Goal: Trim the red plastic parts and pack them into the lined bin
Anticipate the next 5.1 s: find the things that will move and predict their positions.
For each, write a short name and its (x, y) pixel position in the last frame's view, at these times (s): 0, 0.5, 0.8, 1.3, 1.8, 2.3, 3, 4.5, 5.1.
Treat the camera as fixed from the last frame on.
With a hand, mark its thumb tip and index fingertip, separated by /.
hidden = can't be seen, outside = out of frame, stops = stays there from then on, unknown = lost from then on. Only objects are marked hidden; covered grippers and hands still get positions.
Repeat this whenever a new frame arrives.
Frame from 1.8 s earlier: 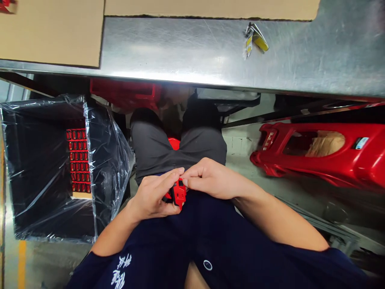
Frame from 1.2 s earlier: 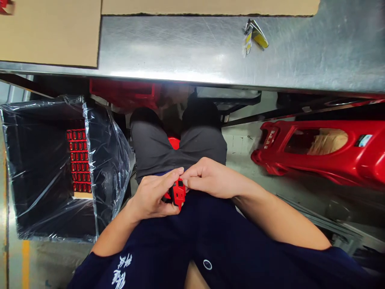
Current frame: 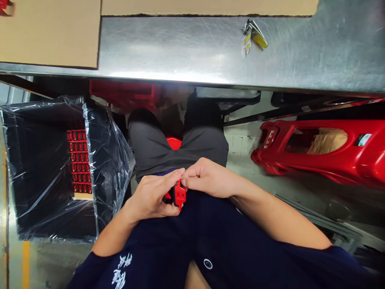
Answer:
red and black plastic frame: (179, 193) (179, 194) (179, 194) (172, 184) (170, 174) (173, 176) (173, 172) (175, 173) (52, 172)
red and black plastic frame: (168, 196) (168, 196) (167, 195) (160, 188) (163, 178) (163, 181) (160, 176) (159, 178) hidden
left hand: (176, 197)/(183, 170) (175, 197)/(184, 170) (174, 198)/(184, 170) (179, 199)/(171, 163) (178, 194)/(172, 158) (183, 195)/(174, 157) (183, 189)/(171, 158) (175, 185)/(169, 176) (64, 173)/(58, 172)
right hand: (186, 183)/(201, 187) (185, 185)/(198, 192) (184, 185)/(198, 193) (186, 192)/(176, 190) (170, 189)/(179, 185) (176, 187)/(180, 183) (179, 176)/(173, 180) (175, 174)/(173, 160) (164, 168)/(167, 157)

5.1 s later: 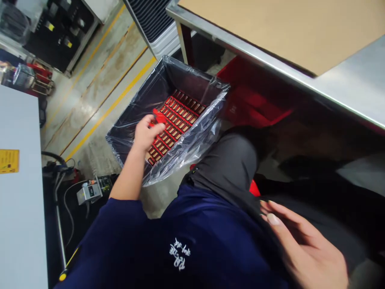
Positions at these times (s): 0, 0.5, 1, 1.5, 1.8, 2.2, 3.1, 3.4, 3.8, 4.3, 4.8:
red and black plastic frame: hidden hidden hidden (290, 224) (308, 238) (302, 238) (298, 246) (295, 243) (294, 231) (290, 230) (287, 230)
right hand: (264, 213)/(266, 202) (264, 203)/(268, 198) (267, 208)/(262, 207) (268, 231)/(270, 227) (284, 243)/(288, 255) (292, 256)/(282, 253) (339, 276)/(311, 248) (340, 262)/(301, 244) (301, 245)/(295, 242) (294, 245)/(289, 247) (292, 247)/(282, 240)

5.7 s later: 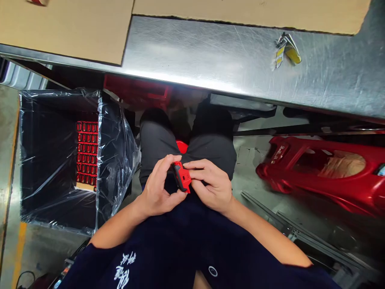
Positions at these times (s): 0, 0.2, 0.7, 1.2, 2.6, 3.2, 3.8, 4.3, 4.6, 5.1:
red and black plastic frame: (182, 177) (183, 178) (185, 175) (188, 180) (185, 179) (182, 182) (179, 176) (176, 180) (178, 182) (183, 191)
metal nail clipper with yellow grips: (286, 49) (286, 49) (286, 49) (286, 49) (286, 49) (286, 49) (286, 49) (287, 50) (290, 52) (200, 196)
left hand: (184, 187)/(173, 155) (184, 184)/(171, 157) (184, 182)/(175, 169) (183, 186)/(168, 175) (190, 188)/(175, 154) (187, 195)/(167, 158) (178, 184)/(180, 158) (181, 197)/(175, 160) (183, 200)/(177, 161) (182, 201)/(182, 166)
right hand: (193, 174)/(184, 177) (196, 172)/(188, 173) (182, 181)/(183, 171) (190, 181)/(186, 171) (184, 178)/(175, 178) (185, 178)/(179, 176) (208, 150)/(207, 144) (274, 63)/(290, 56) (284, 56)/(293, 56) (206, 204)/(200, 200)

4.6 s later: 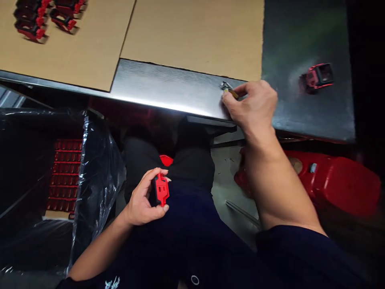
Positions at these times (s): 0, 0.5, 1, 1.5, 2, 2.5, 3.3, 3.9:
red and black plastic frame: (162, 189) (166, 196) (168, 195) (168, 196) (168, 195) (165, 196) (152, 189) (156, 194)
metal nail clipper with yellow grips: (229, 90) (177, 197) (176, 200) (176, 201) (176, 201) (171, 193) (177, 179) (217, 96)
left hand: (167, 206)/(160, 170) (167, 208)/(164, 172) (168, 207)/(167, 172) (168, 206)/(167, 173) (170, 205)/(170, 171) (168, 205)/(166, 175) (164, 208)/(147, 176) (166, 208)/(150, 175)
right hand: (227, 92)/(232, 92) (186, 205)/(181, 202) (181, 210)/(178, 208) (179, 210)/(177, 209) (180, 210)/(175, 210) (179, 205)/(174, 206) (183, 185)/(186, 180) (190, 142)/(187, 133)

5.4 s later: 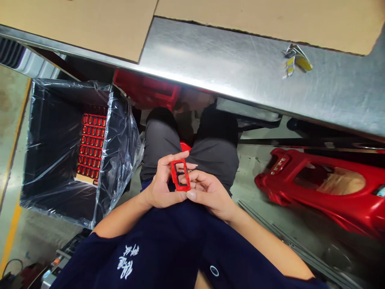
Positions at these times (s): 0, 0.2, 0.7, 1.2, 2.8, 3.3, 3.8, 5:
red and black plastic frame: (180, 175) (180, 174) (182, 173) (189, 170) hidden (89, 180) stops
red and black plastic frame: hidden hidden hidden hidden hidden outside outside (189, 174)
left hand: (190, 200)/(176, 157) (189, 199)/(176, 157) (191, 195)/(180, 155) (172, 193)/(175, 162) unknown
right hand: (186, 195)/(183, 184) (186, 193)/(184, 183) (189, 190)/(187, 182) (197, 176)/(195, 166) unknown

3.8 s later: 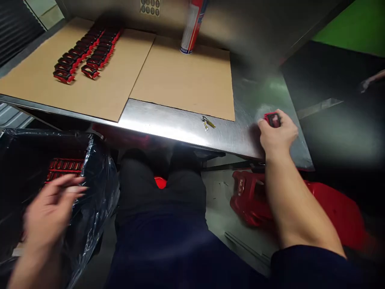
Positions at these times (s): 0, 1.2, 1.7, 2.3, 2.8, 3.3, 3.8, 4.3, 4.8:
red and black plastic frame: (273, 120) (164, 206) (165, 206) (166, 204) (166, 206) (168, 206) (165, 203) stops
red and black plastic frame: hidden (156, 212) (154, 211) (154, 201) (153, 208) (154, 213) (151, 210) stops
left hand: (104, 183)/(101, 174) (164, 193)/(166, 190) (161, 194)/(159, 197) (162, 206)/(162, 188) (166, 216)/(163, 190) (162, 215)/(164, 193) (159, 209)/(164, 193) (157, 211)/(163, 191) (161, 212)/(161, 188)
right hand: (255, 118)/(271, 117) (154, 226)/(165, 182) (157, 224)/(162, 184) (161, 217)/(167, 185) (161, 220)/(166, 185) (176, 196)/(170, 206) (172, 203)/(166, 206) (165, 216)/(163, 210) (164, 217)/(163, 208)

